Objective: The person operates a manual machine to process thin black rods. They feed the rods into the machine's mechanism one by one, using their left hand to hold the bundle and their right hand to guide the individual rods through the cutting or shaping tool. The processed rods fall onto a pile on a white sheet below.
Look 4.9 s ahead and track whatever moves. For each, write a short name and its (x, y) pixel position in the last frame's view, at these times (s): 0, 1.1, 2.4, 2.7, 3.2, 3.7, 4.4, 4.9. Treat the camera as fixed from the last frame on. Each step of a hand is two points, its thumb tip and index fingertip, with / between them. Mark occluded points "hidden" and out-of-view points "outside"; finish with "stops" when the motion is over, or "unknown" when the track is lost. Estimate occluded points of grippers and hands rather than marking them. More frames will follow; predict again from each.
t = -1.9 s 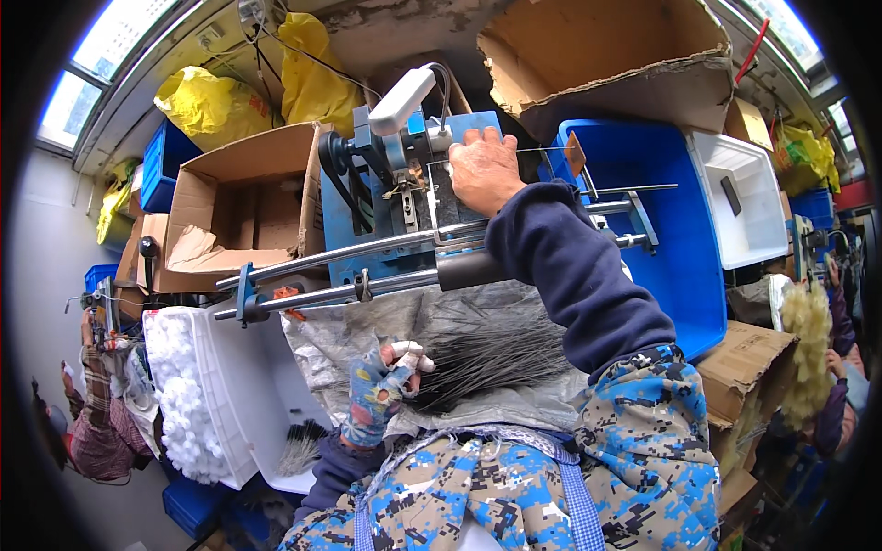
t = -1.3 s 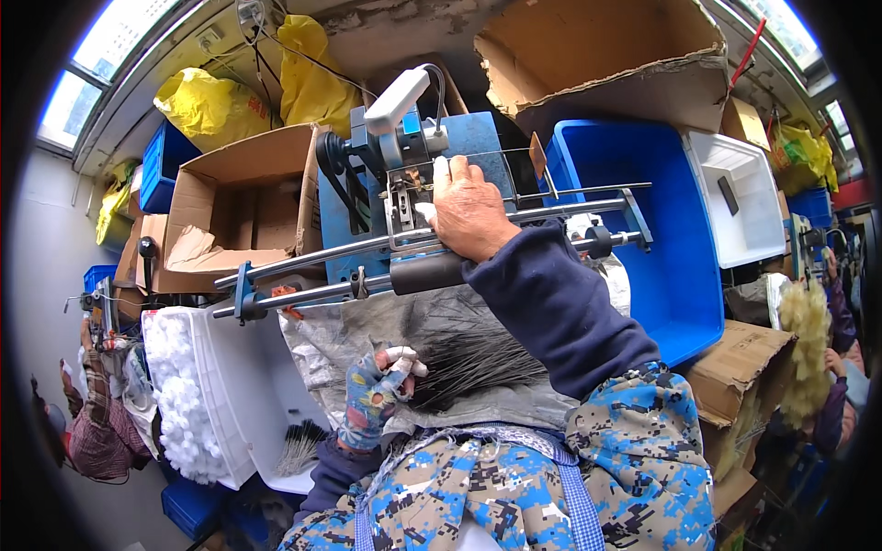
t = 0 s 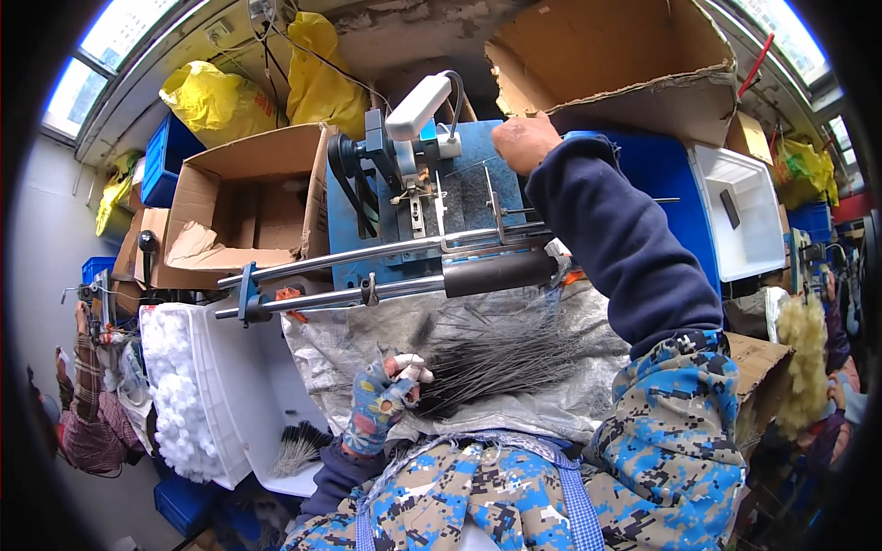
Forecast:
bunch of black-bristled wire rods: (489, 366) (489, 366) (489, 366) (489, 366) (451, 362) (358, 356) (376, 341) (374, 336)
left hand: (412, 371)/(416, 360) (406, 362)/(410, 352) (438, 409)/(436, 376) (375, 396)/(372, 366) (356, 386)/(352, 373) (347, 399)/(324, 361) (360, 386)/(333, 344) (357, 380)/(328, 340)
right hand: (508, 151)/(506, 152) (516, 123)/(512, 121) (433, 382)/(422, 370) (548, 338)/(529, 324) (509, 311)/(505, 302) (504, 337)/(498, 327) (433, 365)/(435, 354) (500, 369)/(499, 356)

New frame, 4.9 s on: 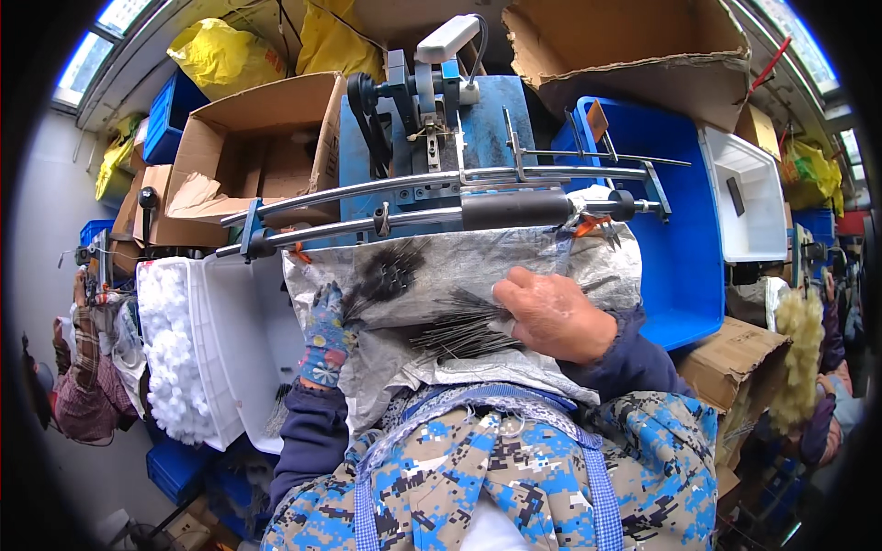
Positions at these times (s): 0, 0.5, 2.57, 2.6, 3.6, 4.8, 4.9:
sliding carriage with black grip: (515, 209) (515, 209) (515, 209) (515, 209) (515, 209) (434, 216) (455, 217)
bunch of black-bristled wire rods: (380, 281) (382, 273) (408, 260) stops
thin black-bristled wire rod: hidden hidden (547, 116) (551, 116) (540, 121) (470, 112) (487, 112)
left hand: (359, 327)/(332, 283) (356, 314)/(332, 283) (345, 303)/(339, 286) (344, 303)/(338, 286) (373, 309)/(362, 299) (385, 310)/(381, 295) (380, 310)/(376, 296)
right hand: (513, 312)/(514, 297) (517, 303)/(514, 292) (492, 124)/(486, 119) (491, 122)/(486, 117) (484, 128)/(479, 123) (428, 165)/(452, 125) (448, 166)/(468, 121)

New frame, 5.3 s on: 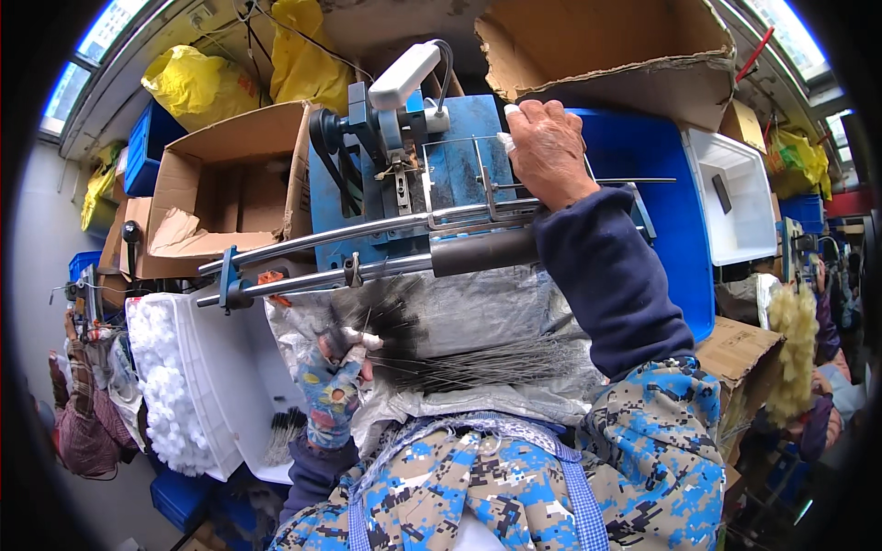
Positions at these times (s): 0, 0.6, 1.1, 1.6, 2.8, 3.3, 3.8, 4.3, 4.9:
sliding carriage with black grip: (487, 252) (487, 252) (487, 252) (487, 252) (487, 252) (449, 258) (489, 252) stops
thin black-bristled wire rod: (365, 322) (418, 308) (526, 146) (522, 147) (507, 137) (473, 138) (500, 137) (515, 181) hidden
left hand: (357, 350)/(358, 335) (400, 353)/(405, 336) (386, 346)/(390, 336) (388, 347)/(392, 336) (393, 352)/(397, 340) (406, 358)/(409, 343) (387, 353)/(390, 334) (368, 362)/(363, 347) (398, 358)/(402, 339)
right hand: (510, 143)/(513, 129) (445, 307)/(427, 300) (463, 151)/(459, 147) (463, 156)/(457, 149) (464, 165)/(471, 140) (433, 192)/(454, 146) (476, 187)/(491, 154) (544, 199)/(539, 200) (530, 170)/(513, 155)

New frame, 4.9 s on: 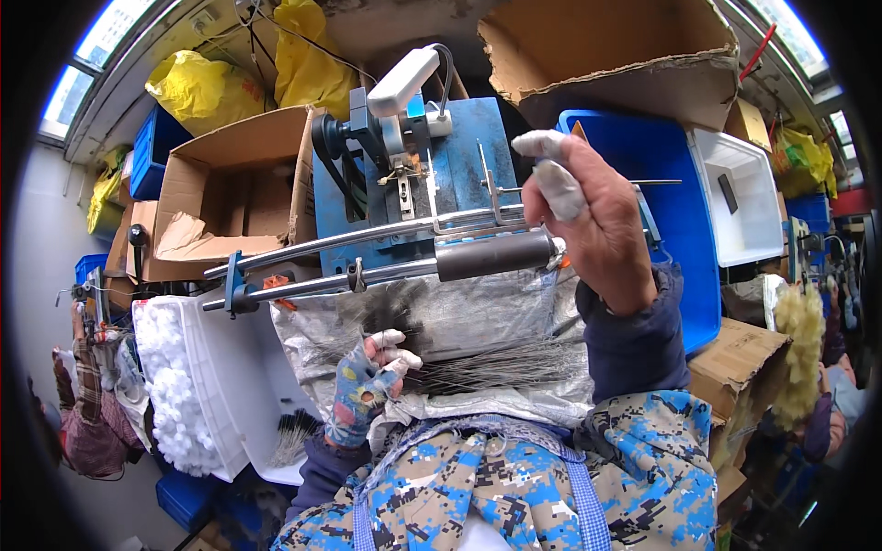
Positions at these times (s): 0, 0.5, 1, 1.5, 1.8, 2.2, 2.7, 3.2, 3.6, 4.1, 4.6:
sliding carriage with black grip: (493, 255) (493, 255) (493, 255) (488, 256) (468, 260) (422, 266) (492, 256) stops
thin black-bristled wire rod: (537, 154) (514, 141) (511, 138) (502, 139) (484, 141) (448, 145) (507, 138) hidden hidden hidden hidden
thin black-bristled wire rod: hidden hidden hidden hidden hidden hidden hidden hidden (427, 337) (524, 140) (514, 138)
left hand: (401, 362)/(405, 344) (402, 353)/(411, 351) (412, 353)/(421, 351) (429, 352)/(439, 349) (424, 357)/(433, 352) (416, 360)/(425, 355) (419, 360)/(429, 354) (427, 375)/(438, 367) (435, 374)/(441, 362) (371, 335)/(355, 310) (360, 344)/(337, 317)
right hand: (529, 174)/(512, 159) (452, 154)/(449, 151) (449, 156)/(444, 155) (475, 193)/(493, 150) (453, 197)/(469, 151) (416, 205)/(434, 154) (517, 147)/(520, 132) (566, 313)/(547, 303) (443, 338)/(417, 338) (463, 155)/(458, 149) (459, 158)/(455, 152)

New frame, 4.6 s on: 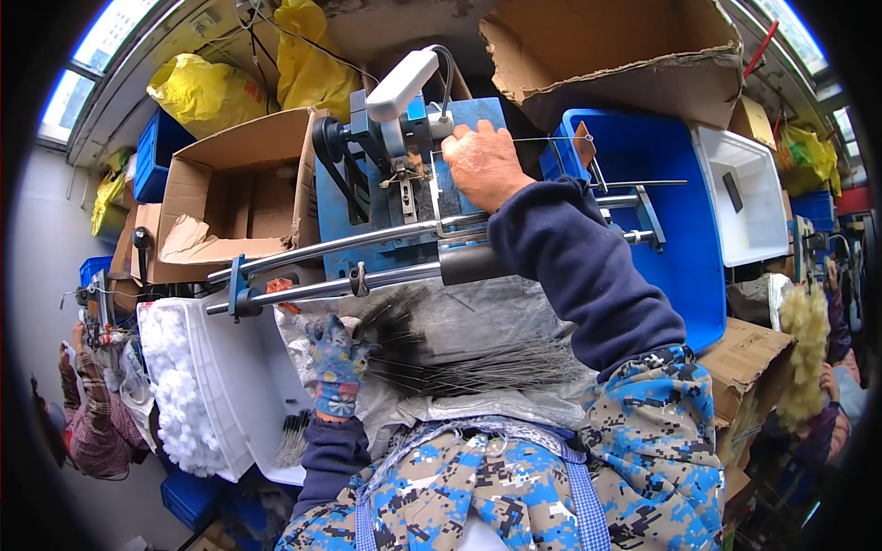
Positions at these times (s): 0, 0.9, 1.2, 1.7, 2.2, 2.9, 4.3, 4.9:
sliding carriage with black grip: (491, 262) (491, 262) (496, 259) (432, 269) (495, 259) stops
thin black-bristled wire rod: (517, 139) (507, 140) (508, 140) (458, 147) (503, 142) hidden hidden hidden
left hand: (365, 346)/(342, 318) (376, 365)/(362, 339) (403, 349)/(399, 340) (407, 360)/(405, 349) (405, 358)/(406, 348) (402, 360)/(404, 347) (413, 356)/(414, 348) (415, 360)/(414, 345)
right hand: (461, 160)/(457, 154) (476, 168)/(488, 141) (483, 197)/(496, 154) (419, 204)/(438, 153) (489, 192)/(499, 157) (538, 330)/(518, 311) (459, 158)/(456, 155) (463, 157)/(458, 151)

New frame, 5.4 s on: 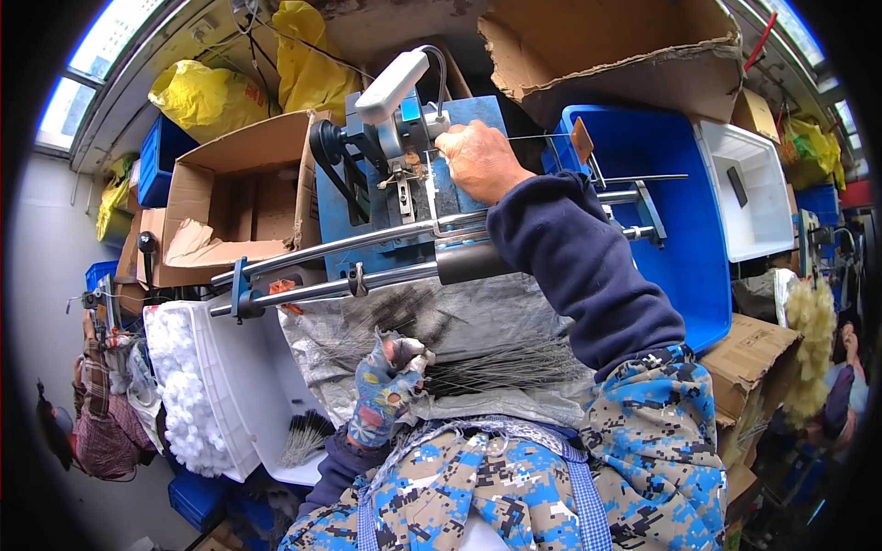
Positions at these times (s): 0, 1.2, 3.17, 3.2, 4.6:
thin black-bristled wire rod: (513, 138) (521, 144) (502, 138) (502, 138) (516, 188)
left hand: (421, 358)/(420, 346) (430, 366)/(429, 353) (441, 367)/(440, 355) (438, 368)/(437, 355) (387, 375)/(383, 358)
right hand: (451, 155)/(445, 154) (459, 154)/(457, 150) (480, 196)/(492, 152) (478, 195)/(490, 150) (541, 205)/(536, 205)

